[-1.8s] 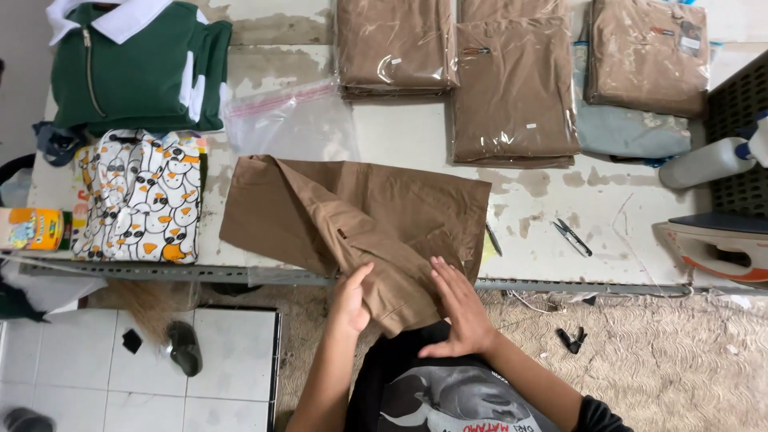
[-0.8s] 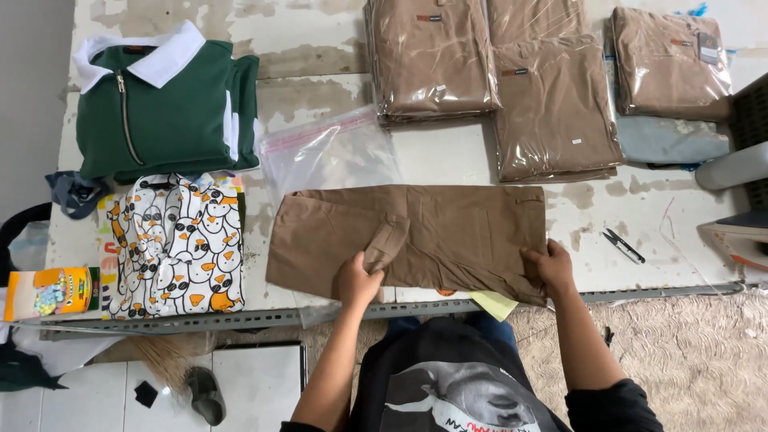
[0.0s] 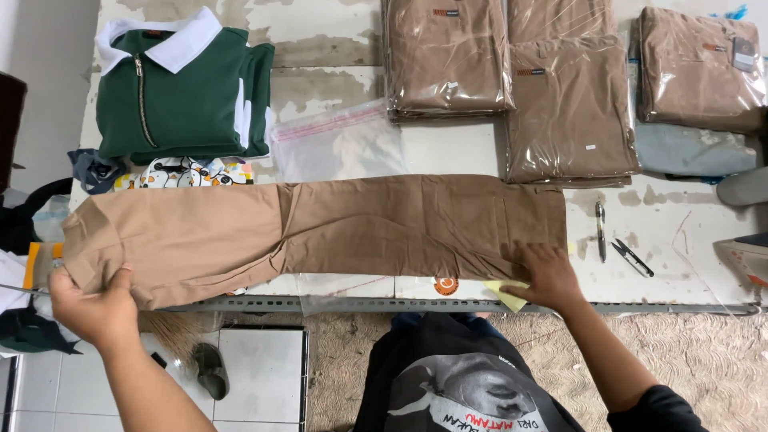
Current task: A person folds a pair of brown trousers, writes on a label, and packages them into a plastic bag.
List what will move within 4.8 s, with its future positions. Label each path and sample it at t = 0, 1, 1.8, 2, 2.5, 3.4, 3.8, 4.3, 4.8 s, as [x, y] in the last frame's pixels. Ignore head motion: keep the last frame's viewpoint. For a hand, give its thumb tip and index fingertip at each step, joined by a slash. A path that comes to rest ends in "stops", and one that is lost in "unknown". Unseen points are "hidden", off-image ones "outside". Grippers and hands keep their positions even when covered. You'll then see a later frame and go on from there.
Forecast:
brown trousers: [324, 234] [351, 238] [363, 255] [356, 251] [355, 238] [354, 239] [359, 240] [354, 239] [350, 240]
left hand: [129, 264]/[88, 263] [394, 290]/[393, 289] [367, 330]/[373, 321] [363, 328]/[367, 322] [357, 263]/[346, 269] [319, 269]/[294, 256] [281, 286]/[262, 283] [230, 282]/[222, 294] [168, 267]/[151, 282]
right hand: [499, 289]/[513, 243] [547, 285]/[534, 277] [551, 299]/[533, 278] [562, 287]/[562, 274] [559, 252]/[569, 225] [508, 255]/[509, 230] [507, 253]/[510, 229] [411, 298]/[396, 274] [399, 294]/[386, 267]

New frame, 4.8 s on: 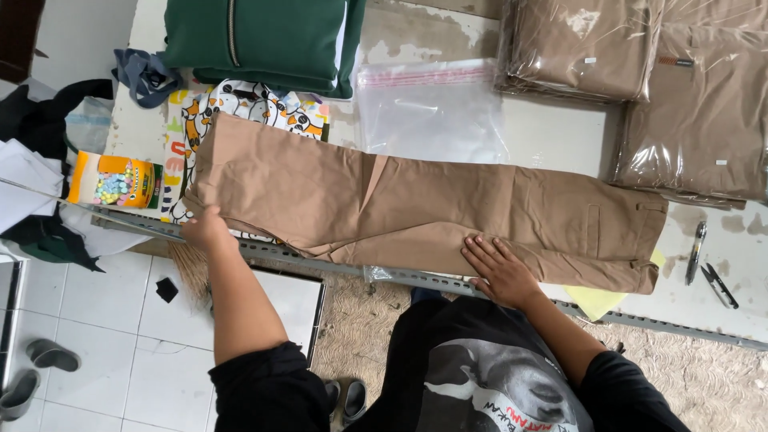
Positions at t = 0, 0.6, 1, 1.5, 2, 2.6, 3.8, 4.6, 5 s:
brown trousers: [426, 214] [400, 217] [504, 229] [501, 229] [505, 217] [513, 226] [515, 230] [611, 229] [593, 232]
left hand: [222, 206]/[200, 218] [161, 204]/[130, 181] [513, 274]/[544, 257] [375, 278]/[353, 249] [366, 265]/[365, 242] [376, 266]/[380, 229] [396, 199]/[381, 198] [570, 301]/[590, 249] [514, 268]/[553, 247]
right hand: [469, 281]/[461, 250] [470, 284]/[462, 250] [468, 286]/[464, 247] [499, 290]/[498, 278] [567, 225]/[575, 203] [551, 247]/[571, 228] [495, 274]/[504, 240] [649, 266]/[658, 236] [659, 272]/[669, 249]

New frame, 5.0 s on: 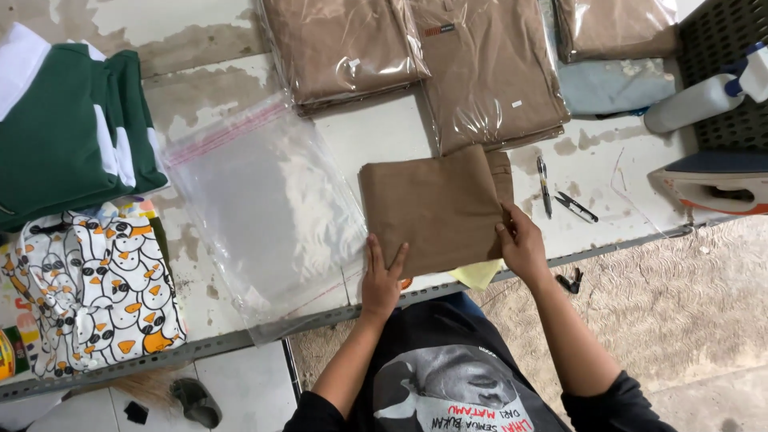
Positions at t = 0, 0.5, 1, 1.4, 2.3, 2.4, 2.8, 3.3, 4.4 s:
brown trousers: [436, 212] [447, 213] [444, 216] [446, 216] [436, 210] [434, 210] [439, 211] [446, 210] [450, 204]
left hand: [392, 271]/[406, 243] [382, 266]/[389, 234] [429, 282]/[435, 254] [458, 259]/[454, 260] [391, 266]/[416, 251] [391, 269]/[417, 251] [395, 265]/[424, 247] [420, 208]/[407, 180] [409, 193]/[401, 195]
right hand: [501, 225]/[501, 201] [518, 250]/[512, 226] [473, 283]/[478, 253] [465, 269]/[466, 269] [489, 252]/[499, 227] [494, 217]/[510, 207] [506, 194]/[511, 202] [478, 191]/[494, 164] [450, 252]/[466, 217]

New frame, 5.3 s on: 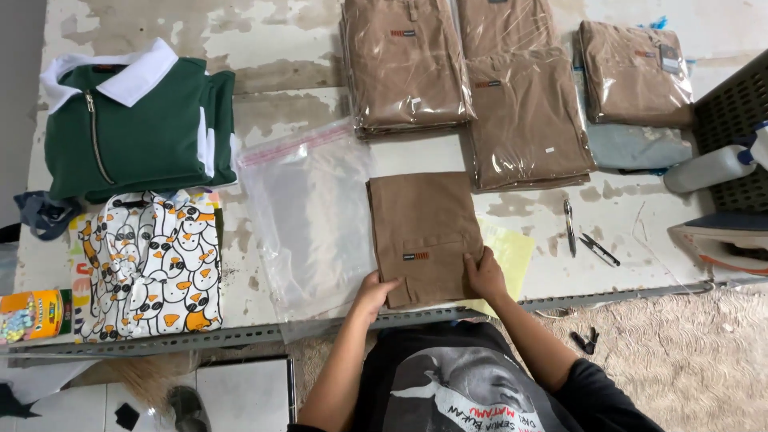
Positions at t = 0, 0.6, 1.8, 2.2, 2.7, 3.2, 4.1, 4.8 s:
brown trousers: [426, 239] [459, 235] [466, 239] [465, 243] [463, 249] [449, 246] [520, 225] [563, 248]
clear plastic bag: [312, 228] [312, 228] [312, 228] [312, 228] [312, 228] [312, 228] [325, 228] [387, 236]
left hand: [402, 277]/[396, 270] [435, 300]/[431, 290] [355, 317]/[356, 287] [368, 315]/[366, 306] [347, 304]/[348, 273] [350, 303]/[348, 273] [359, 300]/[357, 289] [280, 237]/[265, 244]
right hand: [463, 254]/[481, 249] [530, 219]/[523, 226] [517, 231]/[524, 247] [517, 237]/[525, 253] [507, 251]/[519, 261] [493, 247]/[489, 246] [589, 219]/[573, 206] [593, 251]/[575, 254]

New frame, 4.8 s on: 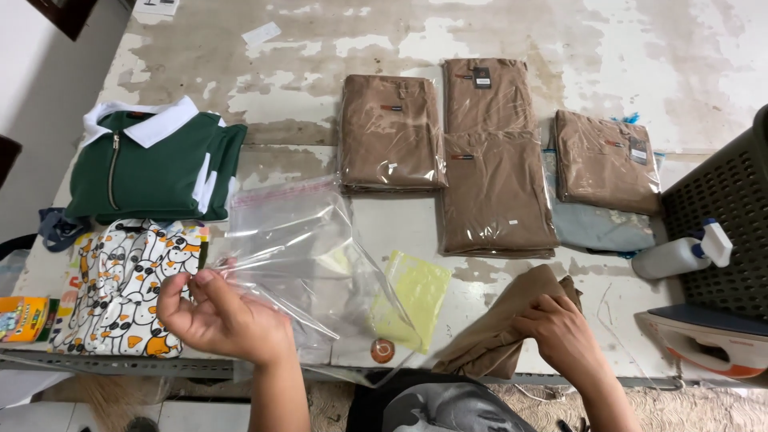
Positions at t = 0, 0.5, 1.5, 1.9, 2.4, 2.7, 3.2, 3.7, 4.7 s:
brown trousers: [506, 322] [523, 323] [532, 329] [608, 309] [461, 302] [461, 302] [462, 303] [459, 311] [473, 340]
clear plastic bag: [318, 288] [344, 302] [348, 298] [345, 292] [338, 288] [331, 281] [330, 276] [313, 270] [331, 284]
left hand: [202, 276]/[184, 281] [255, 298]/[268, 304] [276, 308]/[239, 306] [402, 310]/[386, 280] [382, 307]/[375, 285] [367, 306]/[358, 287] [341, 301]/[337, 285] [308, 303]/[310, 285] [303, 313]/[274, 309]
right hand: [534, 329]/[517, 330] [546, 327]/[533, 330] [570, 350]/[537, 332] [588, 339]/[548, 314] [464, 271]/[469, 259] [444, 267]/[463, 245] [448, 267]/[464, 252] [458, 268]/[489, 264] [494, 331]/[493, 342]

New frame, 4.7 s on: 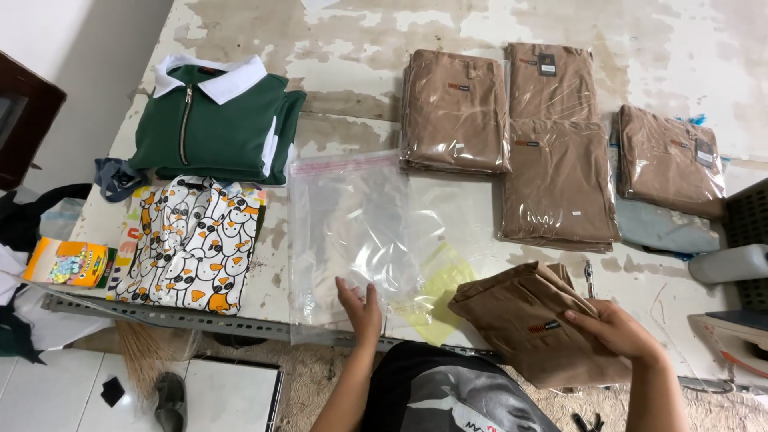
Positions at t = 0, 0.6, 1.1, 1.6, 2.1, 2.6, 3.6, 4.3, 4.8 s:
brown trousers: [542, 324] [549, 338] [527, 339] [539, 355] [518, 353] [514, 344] [509, 325] [517, 325] [507, 316]
clear plastic bag: [396, 258] [416, 272] [430, 263] [443, 257] [454, 247] [455, 245] [460, 251] [458, 254] [454, 247]
left hand: [369, 284]/[336, 277] [382, 281]/[387, 278] [398, 286]/[378, 261] [439, 290]/[442, 272] [496, 277]/[489, 267] [471, 297]/[482, 270] [440, 306]/[433, 292] [432, 308]/[434, 311] [437, 307]/[432, 309]
right hand: [568, 317]/[563, 328] [580, 337]/[580, 347] [572, 353]/[586, 364] [565, 361]/[562, 362] [514, 332]/[510, 332] [516, 308]/[521, 313] [528, 277]/[539, 280] [544, 379]/[529, 372] [534, 368]/[522, 361]

